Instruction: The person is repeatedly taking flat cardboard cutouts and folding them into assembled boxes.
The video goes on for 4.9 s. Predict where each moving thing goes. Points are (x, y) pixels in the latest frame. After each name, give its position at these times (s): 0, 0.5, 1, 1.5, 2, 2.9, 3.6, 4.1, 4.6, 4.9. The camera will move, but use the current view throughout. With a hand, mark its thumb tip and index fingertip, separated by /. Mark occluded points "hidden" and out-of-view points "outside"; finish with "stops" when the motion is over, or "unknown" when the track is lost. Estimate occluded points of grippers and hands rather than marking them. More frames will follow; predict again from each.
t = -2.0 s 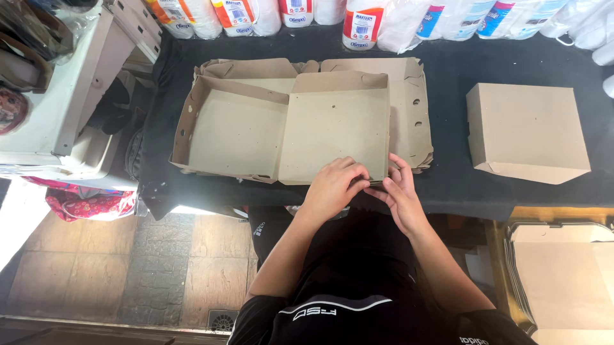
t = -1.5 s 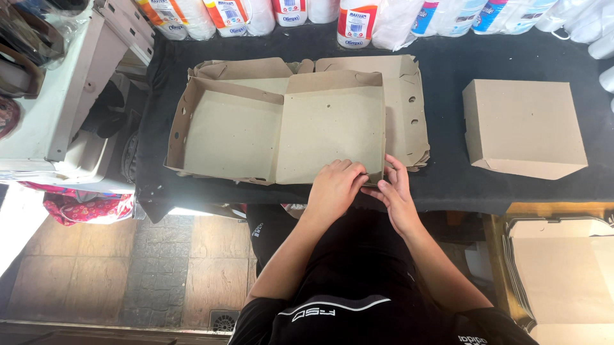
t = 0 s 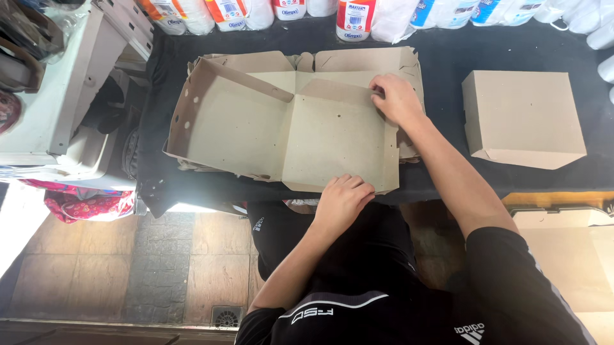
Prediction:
brown cardboard clamshell box: (286, 129) (286, 131) (287, 132) (289, 132) (291, 146) (303, 158) (298, 158) (298, 155) (304, 153) (307, 153)
left hand: (371, 197)/(369, 193) (375, 200)/(371, 197) (357, 197)/(356, 191) (325, 196)/(329, 191) (328, 203)/(337, 203) (267, 190)/(258, 178) (254, 187)/(221, 185) (275, 190)/(232, 181) (294, 196)/(261, 185) (299, 196)/(267, 185)
right hand: (372, 98)/(372, 89) (372, 100)/(371, 96) (376, 105)/(372, 94) (396, 113)/(392, 93) (337, 91)/(329, 84) (287, 115)/(285, 111) (287, 117)/(282, 111) (288, 111)/(284, 93) (263, 79)/(277, 83) (269, 80)/(281, 79)

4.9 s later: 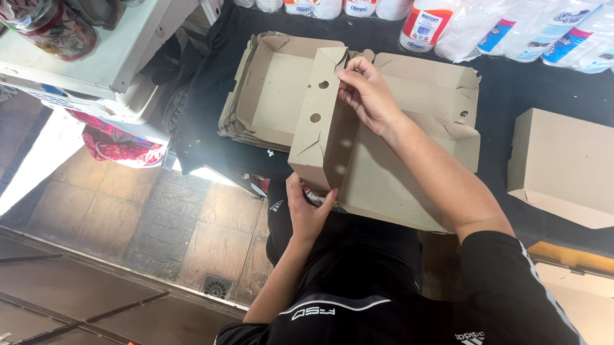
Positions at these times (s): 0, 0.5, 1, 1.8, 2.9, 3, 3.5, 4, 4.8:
right hand: (338, 71)/(350, 73) (344, 74)/(355, 70) (341, 73)/(356, 73) (342, 71)/(349, 70) (369, 66)/(355, 63) (355, 87)/(343, 76) (332, 152)/(329, 131) (332, 149)/(332, 127) (330, 148)/(330, 135)

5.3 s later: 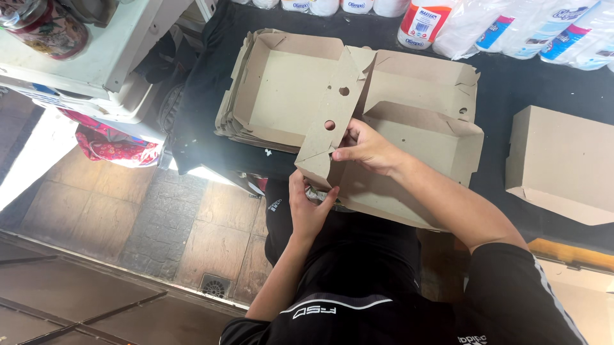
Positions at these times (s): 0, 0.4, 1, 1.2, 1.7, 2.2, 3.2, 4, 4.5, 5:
brown cardboard clamshell box: (359, 144) (354, 140) (343, 136) (339, 123) (344, 106) (345, 97) stops
left hand: (336, 189)/(309, 168) (327, 183)/(293, 163) (272, 171)/(265, 155) (270, 174)/(265, 159) (270, 152)/(267, 139) (284, 138)/(274, 128) (281, 117)/(262, 95) (289, 116)/(263, 96) (329, 81)/(309, 60) (326, 90)/(304, 54)
right hand: (331, 156)/(328, 131) (337, 163)/(324, 135) (388, 208)/(371, 195) (397, 188)/(375, 182) (405, 167)/(376, 152) (393, 155)/(371, 143) (369, 170)/(369, 151) (370, 168)/(371, 152) (398, 97)/(416, 80) (385, 107)/(411, 73)

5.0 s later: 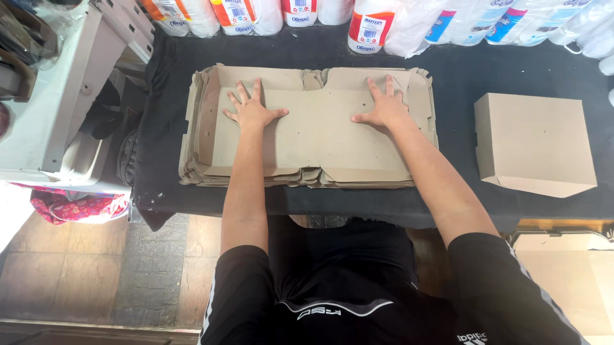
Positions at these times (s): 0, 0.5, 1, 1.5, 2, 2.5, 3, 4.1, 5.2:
brown cardboard clamshell box: (313, 125) (313, 122) (245, 125) stops
brown cardboard clamshell box: (534, 143) (534, 143) (534, 143) (534, 143) (540, 138) (538, 139) (517, 145) (538, 121) (397, 106)
left hand: (287, 113)/(258, 80) (287, 112)/(257, 82) (292, 106)/(276, 84) (380, 136)/(380, 114) (441, 183)/(447, 163) (456, 197)/(467, 177) (480, 204)/(494, 171) (508, 182)/(504, 188) (301, 165)/(307, 161)
right hand: (350, 119)/(369, 80) (351, 119)/(367, 87) (363, 111)/(373, 90) (468, 128)/(473, 115) (486, 176)/(524, 156) (492, 172)/(535, 155) (552, 179)/(582, 160) (532, 193)/(583, 174) (457, 151)/(477, 127)

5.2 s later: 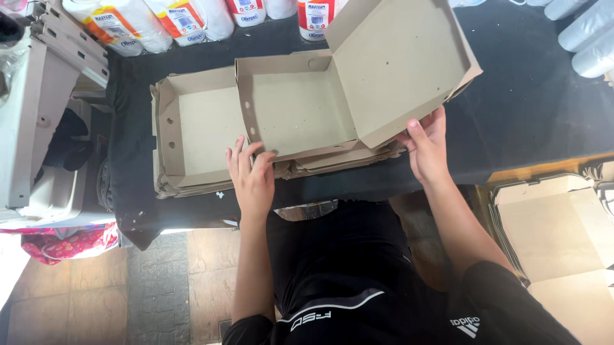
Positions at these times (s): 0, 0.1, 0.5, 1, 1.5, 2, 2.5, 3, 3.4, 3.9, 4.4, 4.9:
brown cardboard clamshell box: (350, 88) (344, 92) (335, 94) (332, 94) stops
left hand: (270, 162)/(273, 157) (271, 165)/(276, 157) (327, 157)/(325, 150) (326, 150)/(328, 146) (333, 142)/(333, 140) (405, 128)/(400, 113) (398, 126)/(396, 122) (395, 130)/(392, 123) (398, 130)/(395, 122) (397, 132)/(394, 125) (399, 133)/(395, 122) (401, 135)/(399, 124)
right hand: (412, 120)/(428, 94) (402, 123)/(416, 100) (389, 132)/(405, 107) (379, 141)/(403, 107) (381, 143)/(403, 109) (369, 149)/(388, 122) (359, 152)/(382, 123) (366, 154)/(387, 127) (362, 152)/(383, 127) stops

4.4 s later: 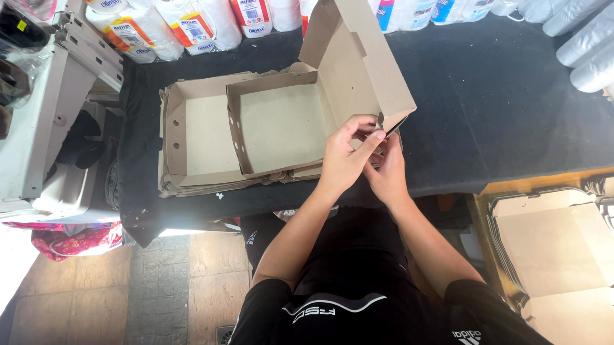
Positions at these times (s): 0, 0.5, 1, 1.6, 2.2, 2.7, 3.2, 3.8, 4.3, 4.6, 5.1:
brown cardboard clamshell box: (324, 101) (325, 99) (324, 99) (324, 99) (323, 99) (323, 101) (329, 100) (326, 101) (327, 99) (335, 98) (340, 101)
left hand: (387, 134)/(383, 124) (388, 136)/(387, 126) (390, 128)/(391, 119) (381, 148)/(376, 133) (388, 149)/(381, 130) (350, 97)/(354, 81) (326, 22)/outside (319, 19)/(319, 19) (318, 16)/(309, 10) (306, 64)/(310, 47) (306, 80)/(308, 78)
right hand: (351, 154)/(374, 130) (351, 154)/(374, 132) (345, 154)/(368, 128) (347, 157)/(371, 138) (351, 157)/(373, 138) (358, 154)/(377, 128) (379, 157)/(373, 146) (372, 166)/(377, 179) (378, 159)/(376, 159) (387, 152)/(391, 136) (399, 150)/(410, 130)

